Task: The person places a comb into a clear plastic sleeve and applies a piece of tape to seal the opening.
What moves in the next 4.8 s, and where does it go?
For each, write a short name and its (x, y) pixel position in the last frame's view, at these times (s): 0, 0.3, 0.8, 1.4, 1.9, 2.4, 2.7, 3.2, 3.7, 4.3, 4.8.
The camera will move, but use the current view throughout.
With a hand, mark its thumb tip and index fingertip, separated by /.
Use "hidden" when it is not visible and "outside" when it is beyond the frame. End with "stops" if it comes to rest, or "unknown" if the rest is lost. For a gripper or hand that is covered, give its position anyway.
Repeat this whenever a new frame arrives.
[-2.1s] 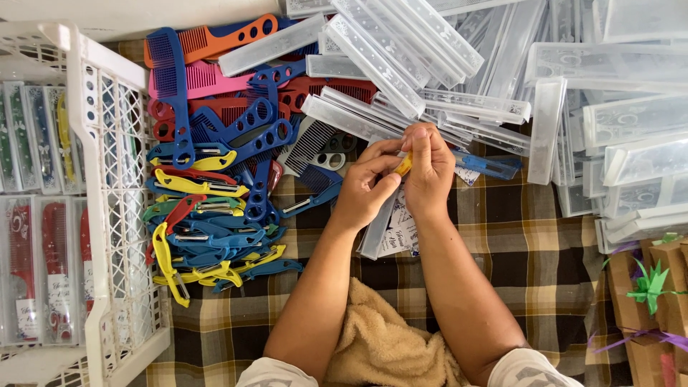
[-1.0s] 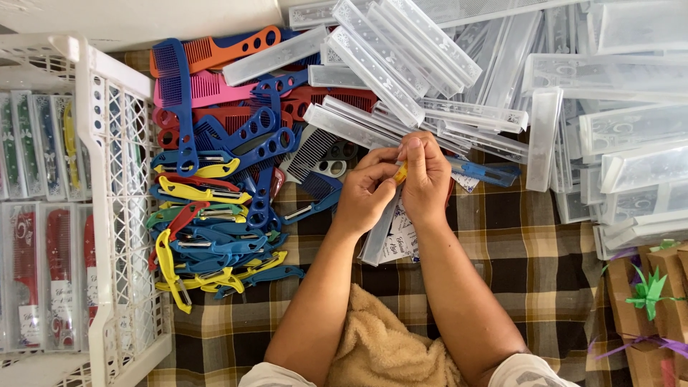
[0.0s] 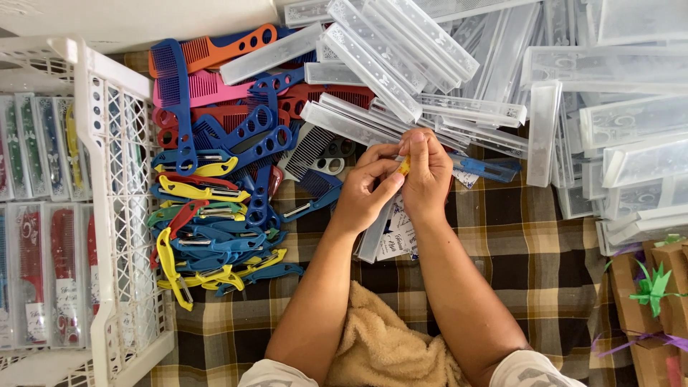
small yellow tape roll: (404, 167) (405, 168) (410, 162) (416, 151) (419, 154) (427, 164) (426, 166) (424, 166) (416, 152) stops
clear plastic sleeve with blue comb: (375, 228) (375, 228) (388, 224) (390, 220) (391, 219) (389, 219) (387, 218) (385, 217) (389, 216) (386, 218) (383, 221)
blue utility knife: (480, 168) (480, 168) (480, 168) (480, 168) (480, 168) (480, 168) (480, 168) (480, 168) (480, 168) (480, 168) (440, 192)
left hand: (401, 180)/(406, 177) (402, 182)/(410, 175) (408, 175)/(411, 153) (403, 163)/(399, 157) (407, 170)/(403, 169) (410, 181)/(406, 180) (406, 181)/(401, 179) (401, 180)/(398, 178) (394, 172)/(391, 170) stops
right hand: (420, 132)/(402, 159) (422, 131)/(404, 158) (438, 139)/(415, 158) (448, 139)/(424, 161) (448, 137)/(428, 162) (480, 137)/(446, 165) (480, 134)/(443, 163) (482, 130)/(438, 157) (470, 118)/(459, 124) (428, 199)/(442, 188) (445, 177)/(443, 158)

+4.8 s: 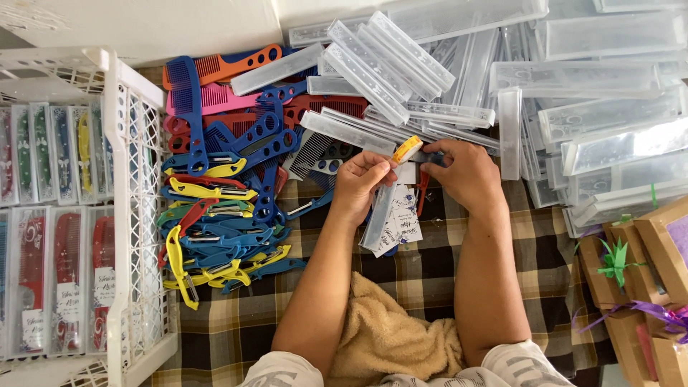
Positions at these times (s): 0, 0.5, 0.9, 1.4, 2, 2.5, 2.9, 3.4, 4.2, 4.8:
small yellow tape roll: (406, 149) (406, 147) (409, 148) (416, 143) (417, 142) (417, 140) (418, 138) (421, 138) (421, 139) (421, 180)
blue utility knife: (435, 158) (444, 173) (440, 163) (439, 171) (439, 171) (438, 171) (439, 170) (440, 170) (443, 173) (447, 167)
left hand: (387, 167)/(385, 165) (385, 165)/(384, 162) (390, 166)/(386, 164) (396, 168)/(392, 166) (399, 169)/(395, 167) stops
right hand: (432, 170)/(428, 155) (450, 171)/(446, 171) (443, 170)/(433, 153) (443, 180)/(423, 158) (441, 178)/(423, 158) (439, 178)/(419, 157) (435, 176)/(417, 156) (435, 175)/(419, 155) (438, 177)/(421, 158) (439, 166)/(418, 147)

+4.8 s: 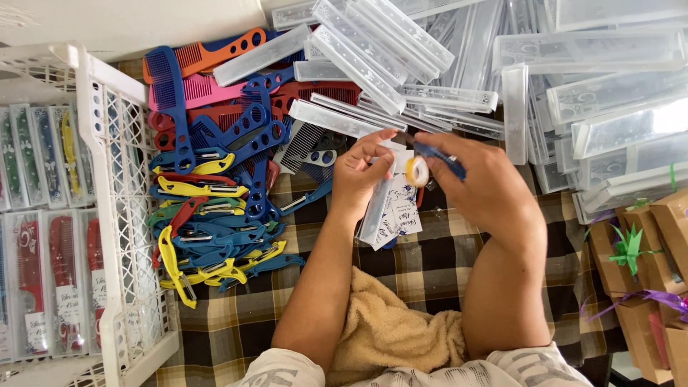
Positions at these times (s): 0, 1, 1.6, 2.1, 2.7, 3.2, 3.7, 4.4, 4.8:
clear plastic sleeve with blue comb: (376, 202) (374, 198) (376, 194) (370, 201) (373, 200) (373, 202) (387, 186) (396, 161) (398, 156)
blue utility knife: (441, 158) (486, 160) stops
left hand: (394, 158)/(392, 160) (391, 153)/(375, 134) (365, 141)/(363, 133) (346, 140)/(360, 132) (328, 145)/(337, 136) (351, 154)/(334, 146) (372, 148)/(363, 140) (398, 161)/(398, 141) (395, 160)/(400, 136)
right hand: (433, 156)/(411, 135) (400, 157)/(399, 157) (402, 136)/(400, 134) (395, 137)/(391, 135) (383, 152)/(381, 150) (380, 157)/(375, 156) (418, 134)/(416, 134) (432, 120)/(435, 120) (437, 116)/(439, 120)

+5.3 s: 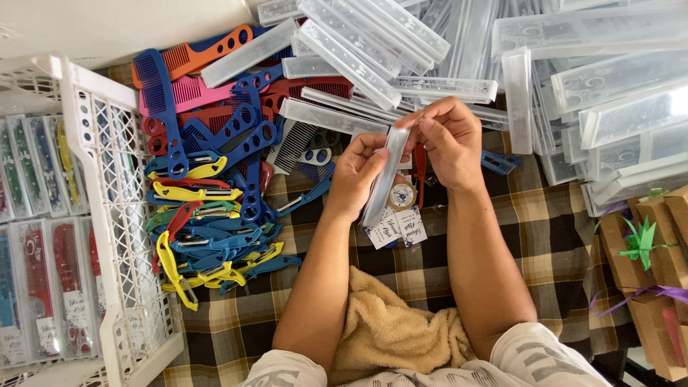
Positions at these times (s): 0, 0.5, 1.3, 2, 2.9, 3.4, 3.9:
clear plastic sleeve with blue comb: (385, 175) (372, 178) (372, 180) (361, 180) (371, 189) stops
left hand: (386, 151)/(390, 138) (370, 140)/(371, 127) (372, 143)/(372, 128) (344, 138)/(346, 127) (371, 154)/(370, 142) stops
right hand: (426, 120)/(427, 121) (411, 131)/(414, 133) (411, 125)/(414, 127) (393, 134)/(394, 134) (388, 131)/(391, 131) (388, 137)/(386, 135) (386, 146)/(379, 143)

